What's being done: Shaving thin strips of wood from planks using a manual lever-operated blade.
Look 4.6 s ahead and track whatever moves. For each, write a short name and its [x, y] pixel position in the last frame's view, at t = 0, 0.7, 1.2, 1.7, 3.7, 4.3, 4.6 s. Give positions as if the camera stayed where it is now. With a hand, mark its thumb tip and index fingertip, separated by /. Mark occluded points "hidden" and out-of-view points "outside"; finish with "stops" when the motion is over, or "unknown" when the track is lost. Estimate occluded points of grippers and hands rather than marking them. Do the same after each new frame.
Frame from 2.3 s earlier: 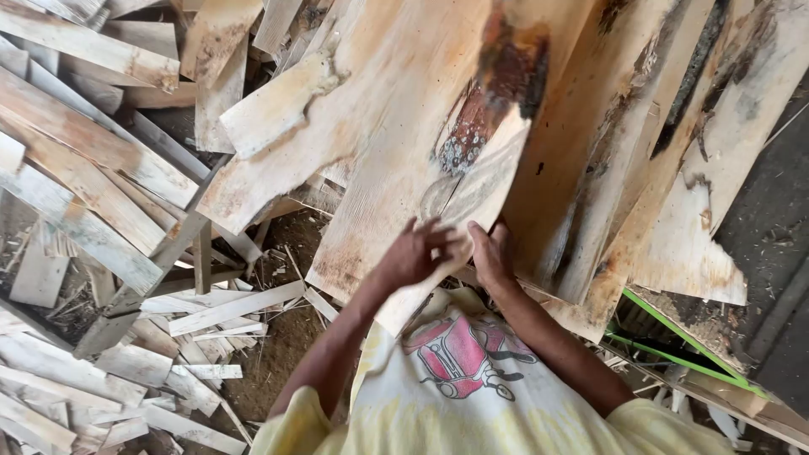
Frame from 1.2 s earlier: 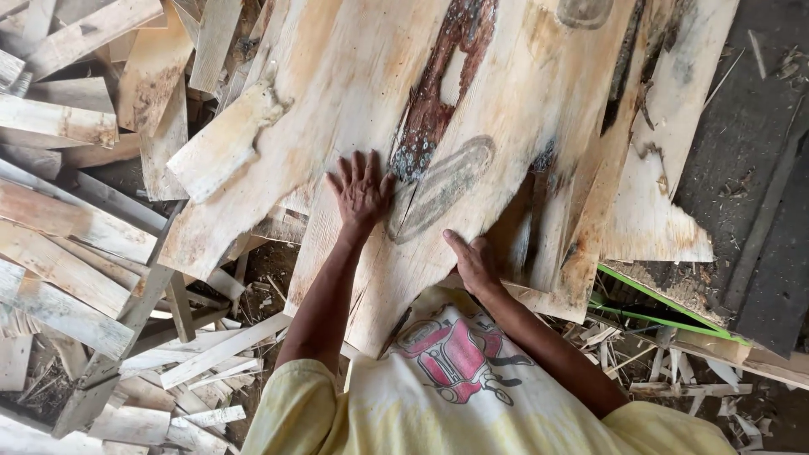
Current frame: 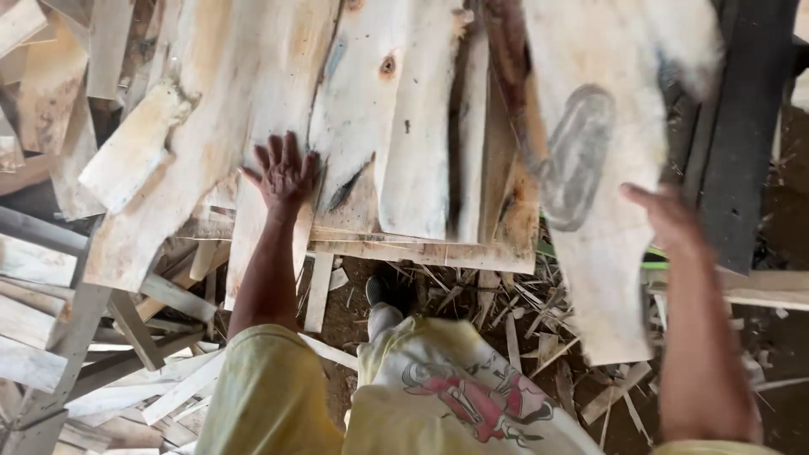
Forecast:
knotty wood veneer sheet with dark bark patch: [594, 133] [553, 115] [578, 106] [617, 158] [634, 189] [633, 211] [645, 198]
dark reddish bark strip: [512, 76] [494, 98] [507, 118] [556, 155] hidden hidden hidden
left hand: [311, 153]/[286, 130] [320, 146]/[297, 122] [305, 143]/[278, 132] [553, 265]/[534, 244] unknown
right hand: [612, 187]/[627, 194] [482, 279]/[540, 251] [621, 314]/[621, 312] [656, 338]/[658, 346] [617, 372]/[607, 368] [622, 373]/[619, 362] [632, 380]/[630, 366]

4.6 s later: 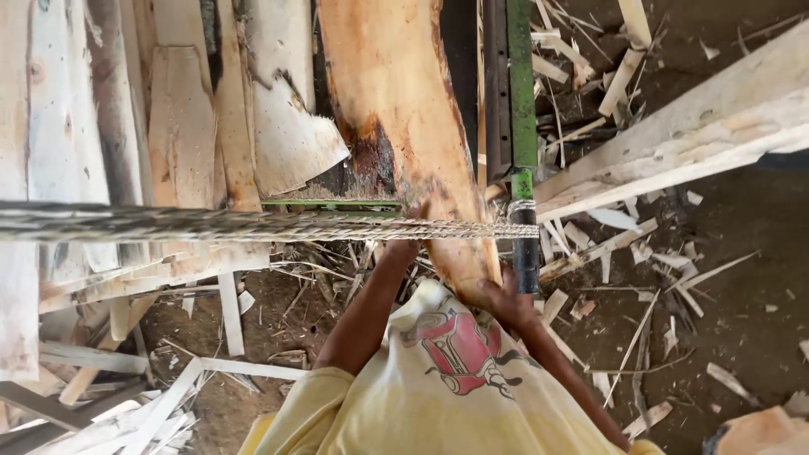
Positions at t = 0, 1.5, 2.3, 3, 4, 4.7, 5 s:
knotty wood veneer sheet with dark bark patch: [404, 107] [421, 93] [420, 105] [437, 90] [452, 89] [456, 98] [452, 99]
green lever blade with black handle: [520, 107] [520, 107] [520, 107] [543, 101] [543, 89] [525, 115] [517, 121]
left hand: [414, 205]/[421, 202] [417, 141]/[417, 138] [429, 205]/[428, 197] [451, 192]/[439, 164] [458, 157]/[445, 143] [464, 158]/[456, 160] [460, 162]/[449, 161]
right hand: [481, 282]/[486, 269] [483, 272]/[482, 255] [439, 194]/[451, 168] [580, 231]/[553, 225] [536, 232]/[542, 219] [528, 244]/[532, 224] [508, 250]/[521, 238]

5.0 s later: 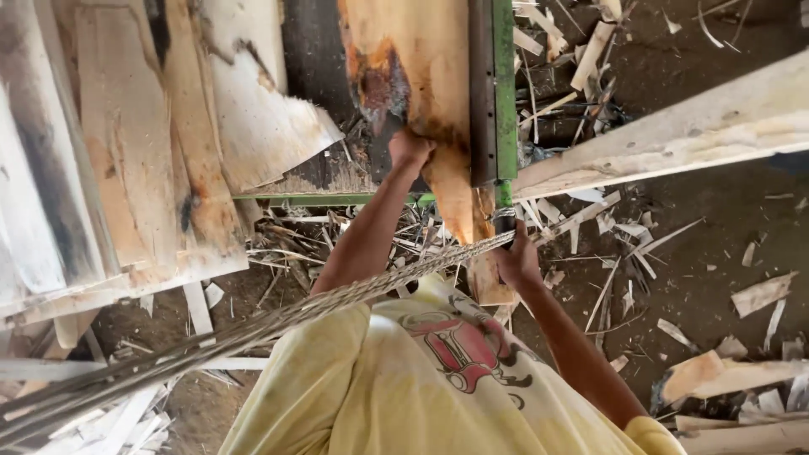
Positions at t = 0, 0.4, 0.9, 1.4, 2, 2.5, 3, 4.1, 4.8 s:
knotty wood veneer sheet with dark bark patch: [420, 70] [417, 85] [416, 73] [415, 48] [415, 48] [415, 48] [415, 48] [410, 9] outside
green lever blade with black handle: [501, 107] [541, 118] [553, 61] stops
long narrow veneer strip: hidden [486, 187] [482, 178] [497, 162] [488, 154] [537, 126] outside [111, 84] [111, 84]
left hand: [433, 142]/[421, 141] [433, 150]/[398, 123] [465, 214]/[440, 169] [453, 214]/[441, 170] [453, 212]/[442, 169] [466, 213]/[443, 167] [454, 226]/[426, 192] [472, 182]/[440, 140] [426, 123]/[417, 98]
right hand: [491, 242]/[504, 228] [551, 243]/[530, 222] [474, 261]/[474, 266] [520, 281]/[521, 277] [516, 284]/[517, 277] [558, 239]/[562, 233] [625, 5]/outside [455, 225]/[456, 212] [424, 239]/[431, 237]

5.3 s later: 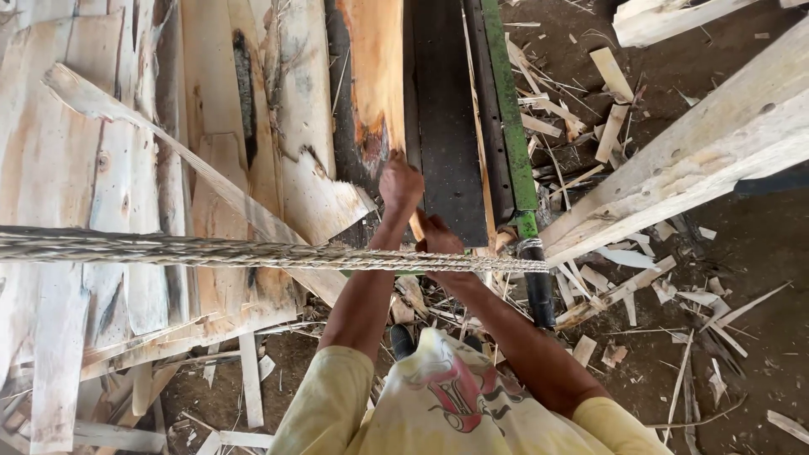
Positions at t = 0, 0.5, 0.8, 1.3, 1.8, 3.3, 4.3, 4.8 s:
knotty wood veneer sheet with dark bark patch: [379, 82] [367, 128] [328, 138] [344, 125] [389, 101] [419, 103] [386, 90] [388, 89]
green lever blade with black handle: [511, 133] [511, 133] [511, 133] [511, 133] [511, 133] [490, 125] [482, 139] [486, 143]
left hand: [404, 171]/[398, 149] [371, 202]/[374, 196] [335, 237]/[339, 231] [358, 218]/[355, 209] [414, 133]/[389, 116] [397, 181]/[390, 166] [379, 182]/[370, 170] [384, 177]/[375, 163]
right hand: [426, 248]/[422, 214] [392, 283]/[389, 257] [414, 289]/[425, 284] [418, 301]/[428, 275] [444, 269]/[437, 241] [487, 285]/[511, 249] [485, 297]/[514, 255] [483, 294]/[512, 255]

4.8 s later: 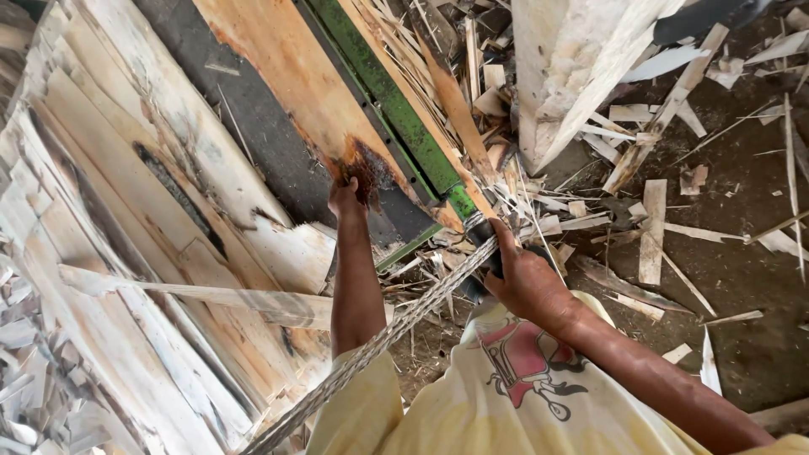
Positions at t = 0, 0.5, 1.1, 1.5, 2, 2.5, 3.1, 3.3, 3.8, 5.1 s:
knotty wood veneer sheet with dark bark patch: [301, 86] [297, 76] [293, 77] [304, 81] [360, 89] [346, 98] [333, 77] [308, 80] [290, 70] [353, 82]
green lever blade with black handle: [398, 114] [397, 109] [399, 110] [398, 111] [433, 94] [403, 95] [396, 104] [385, 115] [377, 112] [413, 92]
left hand: [354, 180]/[338, 171] [356, 178]/[343, 176] [357, 180]/[343, 176] [360, 180]/[348, 178] [371, 166]/[361, 161] [372, 164]/[357, 160] [379, 167]/[359, 164] [371, 168]/[359, 164] [370, 170]/[359, 167] [394, 152]/[380, 149]
right hand: [490, 279]/[500, 217] [489, 281]/[497, 214] [490, 274]/[497, 215] [493, 269]/[498, 216] [505, 250]/[516, 202] [490, 250]/[492, 213] [481, 270]/[484, 214] [477, 280]/[481, 222] [477, 280]/[485, 220] [505, 253]/[505, 211]

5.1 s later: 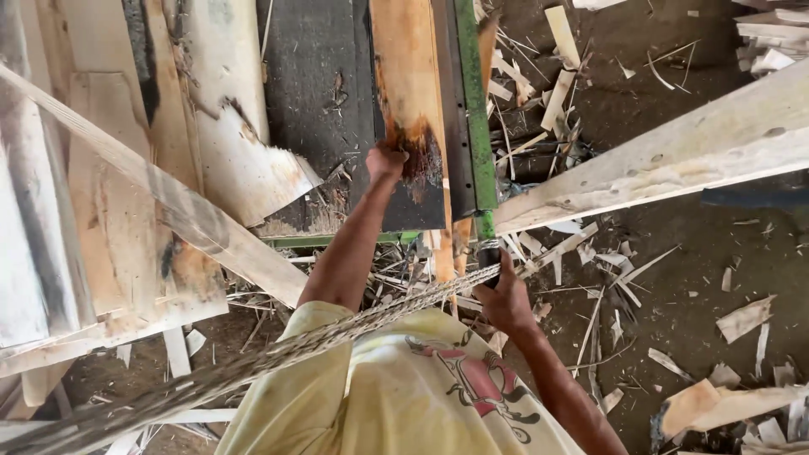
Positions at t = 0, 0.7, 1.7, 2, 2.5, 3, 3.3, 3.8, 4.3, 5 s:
knotty wood veneer sheet with dark bark patch: [410, 76] [411, 88] [376, 26] [375, 29] [384, 37] [384, 32] [387, 32] [385, 47] [414, 80] [420, 106]
green lever blade with black handle: [475, 120] [474, 126] [454, 112] [456, 113] [461, 116] [461, 113] [465, 113] [459, 119] [472, 126] [474, 128]
left hand: [402, 153]/[390, 142] [413, 177]/[400, 163] [382, 148]/[383, 149] [385, 150]/[386, 149] [389, 153]/[386, 150] [387, 154]/[387, 151] [389, 153]/[388, 152] [389, 159]/[387, 156] [411, 144]/[408, 146] [414, 149]/[409, 151]
right hand: [475, 283]/[489, 251] [477, 287]/[494, 242] [451, 296]/[479, 251] [456, 296]/[483, 252] [458, 297]/[485, 253] [459, 299]/[489, 253] [459, 302]/[489, 254] [456, 300]/[486, 256] [465, 285]/[497, 245] [485, 279]/[495, 241]

